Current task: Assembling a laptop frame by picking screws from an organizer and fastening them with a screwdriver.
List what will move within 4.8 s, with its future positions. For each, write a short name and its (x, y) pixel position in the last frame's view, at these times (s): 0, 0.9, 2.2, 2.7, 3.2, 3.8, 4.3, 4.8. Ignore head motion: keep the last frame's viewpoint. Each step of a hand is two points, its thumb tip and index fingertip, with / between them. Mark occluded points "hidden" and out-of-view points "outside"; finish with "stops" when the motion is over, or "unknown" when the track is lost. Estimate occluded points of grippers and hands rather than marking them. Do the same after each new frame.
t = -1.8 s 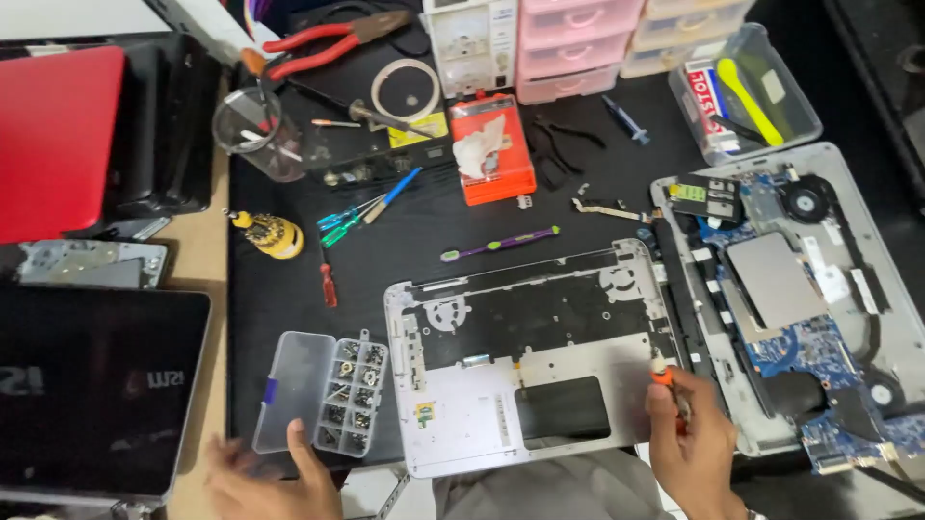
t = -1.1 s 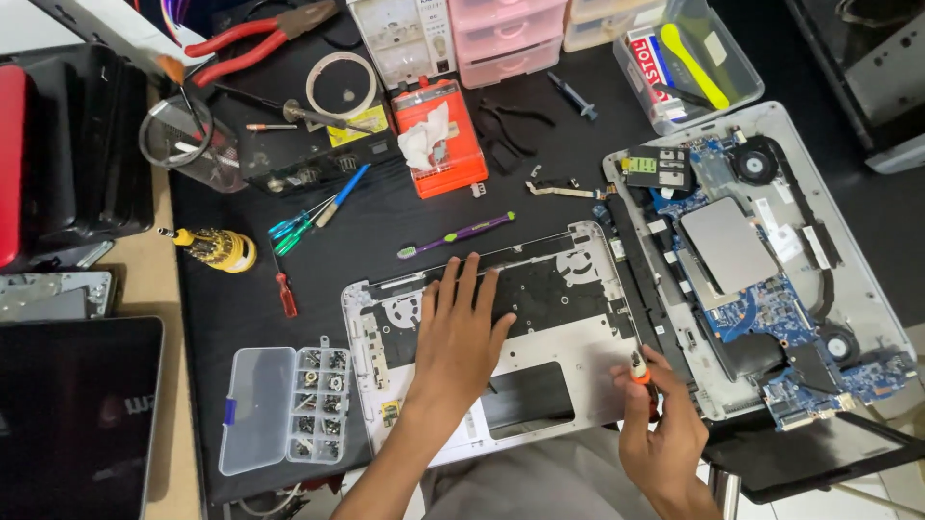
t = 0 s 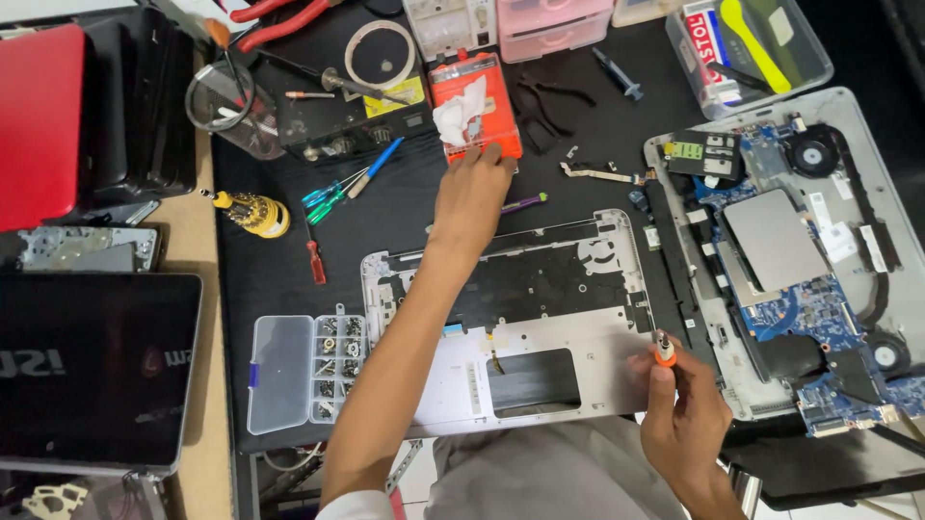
orange and black screwdriver: (665, 358) (736, 311) (701, 252) (635, 243) (623, 253) (623, 251) (652, 234) (642, 250)
small silver metal bracket: hidden (601, 229) (629, 253) hidden hidden hidden hidden hidden
left hand: (478, 197)/(503, 168) (607, 229)/(609, 247) (618, 252)/(626, 249) (567, 253)/(570, 235) (568, 253)/(573, 241) (565, 256)/(571, 241) (557, 259)/(572, 238) (570, 267)/(598, 238)
right hand: (665, 370)/(661, 346) (685, 309)/(686, 291) (635, 258)/(637, 254) (626, 238)/(622, 226) (629, 248)/(619, 239) (633, 257)/(621, 240) (641, 239)/(637, 226) (637, 260)/(619, 235)

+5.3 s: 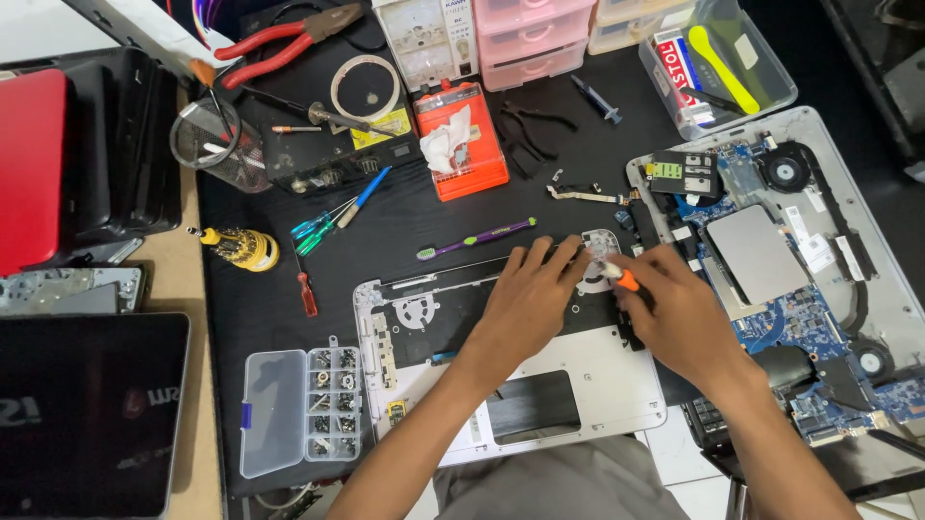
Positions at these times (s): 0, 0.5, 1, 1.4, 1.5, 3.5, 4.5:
orange and black screwdriver: (632, 283) (707, 283) (691, 290) (540, 331) (482, 358) (680, 429) (720, 475)
clear plastic screw organizer box: (305, 407) (305, 407) (305, 407) (305, 407) (305, 407) (414, 354) (401, 387)
left hand: (560, 290)/(585, 261) (546, 292)/(586, 251) (552, 291)/(589, 252) (504, 368)/(513, 367) (469, 412)/(478, 392) (391, 422)/(368, 358) (365, 475)/(341, 503)
right hand: (624, 291)/(608, 264) (687, 293)/(674, 264) (677, 295)/(658, 268) (541, 345)/(526, 314) (485, 374)/(481, 339) (709, 418)/(667, 410) (712, 445)/(698, 450)

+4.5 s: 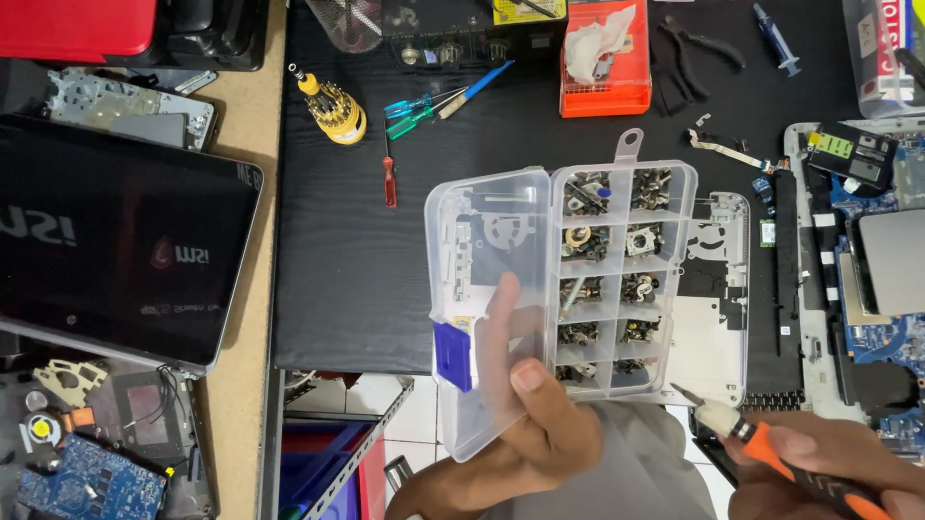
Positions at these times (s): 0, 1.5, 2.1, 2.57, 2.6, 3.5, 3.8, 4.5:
orange and black screwdriver: (798, 469) (800, 472) (812, 462) (812, 462) (812, 462) (803, 466) (804, 459) (803, 489)
clear plastic screw organizer box: (558, 296) (548, 295) (565, 287) (568, 291) (568, 292) (571, 301) (574, 315) (548, 305)
left hand: (514, 380)/(465, 402) (548, 360)/(500, 379) (534, 375)/(481, 338) (562, 371)/(534, 352) (559, 370)/(534, 352) (643, 357)/(536, 370) (536, 373)/(510, 335) (558, 370)/(527, 359)
right hand: (799, 440)/(777, 441) (780, 430)/(807, 476) (848, 469)/(786, 408) (821, 468)/(801, 405) (842, 464)/(799, 406) (872, 464)/(776, 410) (877, 457)/(792, 397) (764, 466)/(753, 477)

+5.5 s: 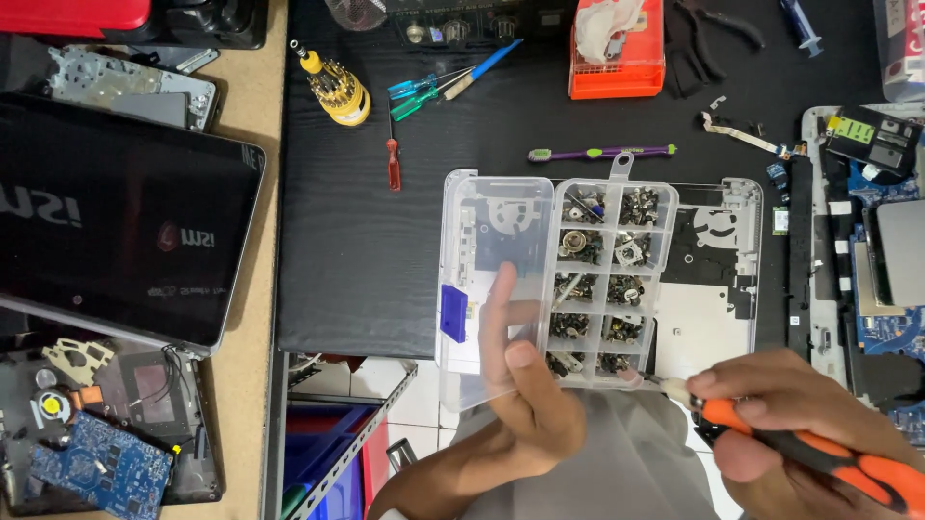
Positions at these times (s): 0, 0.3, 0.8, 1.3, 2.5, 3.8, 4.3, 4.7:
orange and black screwdriver: (795, 442) (772, 429) (751, 430) (798, 316) (784, 391) (823, 382) (735, 386) (729, 386)
clear plastic screw organizer box: (552, 289) (558, 294) (566, 295) (566, 289) (554, 272) (647, 308) (656, 310) (658, 305)
left hand: (498, 377)/(502, 299) (525, 355)/(502, 289) (535, 352)/(508, 285) (529, 351)/(508, 286) (519, 329)/(504, 265) (607, 297)/(608, 287) (608, 298)/(591, 243) (610, 363)/(621, 333)
right hand: (740, 443)/(734, 403) (697, 426)/(707, 389) (668, 424)/(689, 382) (803, 320)/(750, 313) (730, 397)/(723, 362) (811, 380)/(797, 360) (708, 382)/(706, 371) (707, 386)/(698, 368)

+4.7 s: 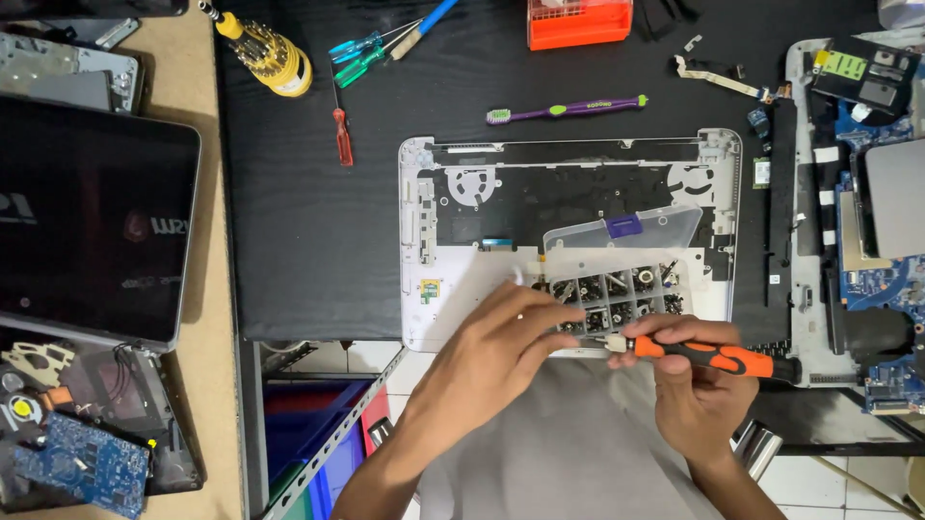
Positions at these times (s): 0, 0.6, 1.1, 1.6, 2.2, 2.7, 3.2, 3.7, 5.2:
orange and black screwdriver: (697, 355) (753, 340) (755, 339) (753, 340) (757, 341) (681, 349) (639, 348) (630, 353) (681, 317)
left hand: (569, 339)/(580, 307) (534, 325)/(561, 325) (530, 327)/(550, 327) (541, 319)/(542, 329) (536, 320)/(546, 328) (535, 326)/(544, 329) (521, 319)/(535, 332) (521, 328)/(533, 336) (580, 335)/(568, 321)
right hand: (673, 357)/(666, 336) (733, 336)/(723, 318) (740, 333)/(731, 318) (737, 333)/(726, 319) (743, 335)/(731, 319) (672, 348)/(651, 333) (610, 341)/(600, 335) (595, 349)/(598, 330) (715, 301)/(666, 314)

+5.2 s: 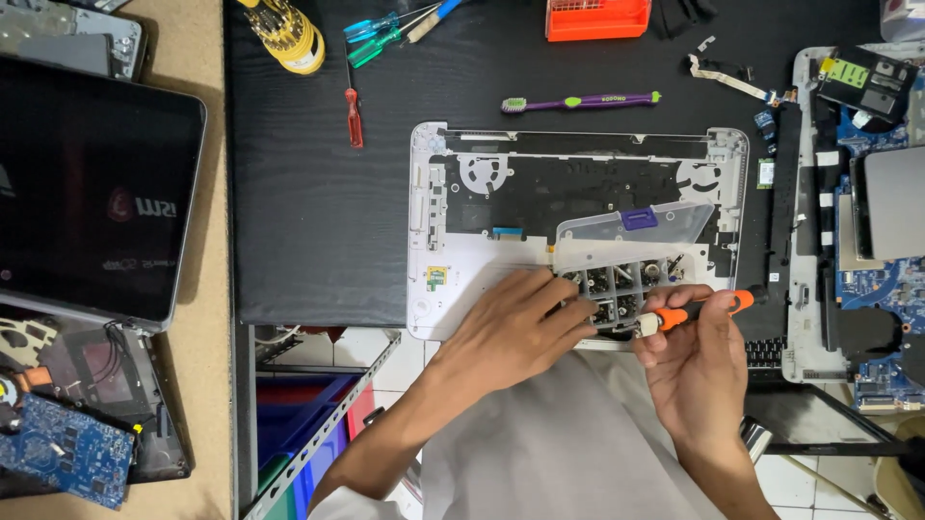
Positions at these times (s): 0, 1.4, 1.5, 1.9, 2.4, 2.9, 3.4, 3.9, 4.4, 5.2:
orange and black screwdriver: (694, 311) (734, 348) (739, 355) (747, 381) (765, 380) (797, 366) (789, 358) (808, 352) (853, 327) (753, 285)
clear plastic screw organizer box: (629, 267) (629, 264) (629, 264) (629, 264) (629, 264) (629, 264) (629, 264) (629, 264) (634, 275) (361, 229)
left hand: (595, 325)/(584, 311) (628, 370)/(608, 353) (625, 375)/(608, 357) (623, 383)/(611, 366) (636, 356)/(638, 354) (679, 370)/(674, 343) (681, 356)/(685, 340) (609, 283)/(573, 232) (577, 264)/(575, 264) (305, 264)/(312, 266)
right hand: (728, 295)/(678, 308) (771, 348)/(705, 341) (775, 355)/(707, 346) (776, 391)/(707, 360) (774, 388)/(724, 356) (798, 369)/(747, 350) (791, 358)/(739, 343) (819, 349)/(766, 335) (860, 318)/(809, 311) (751, 270)/(715, 273)

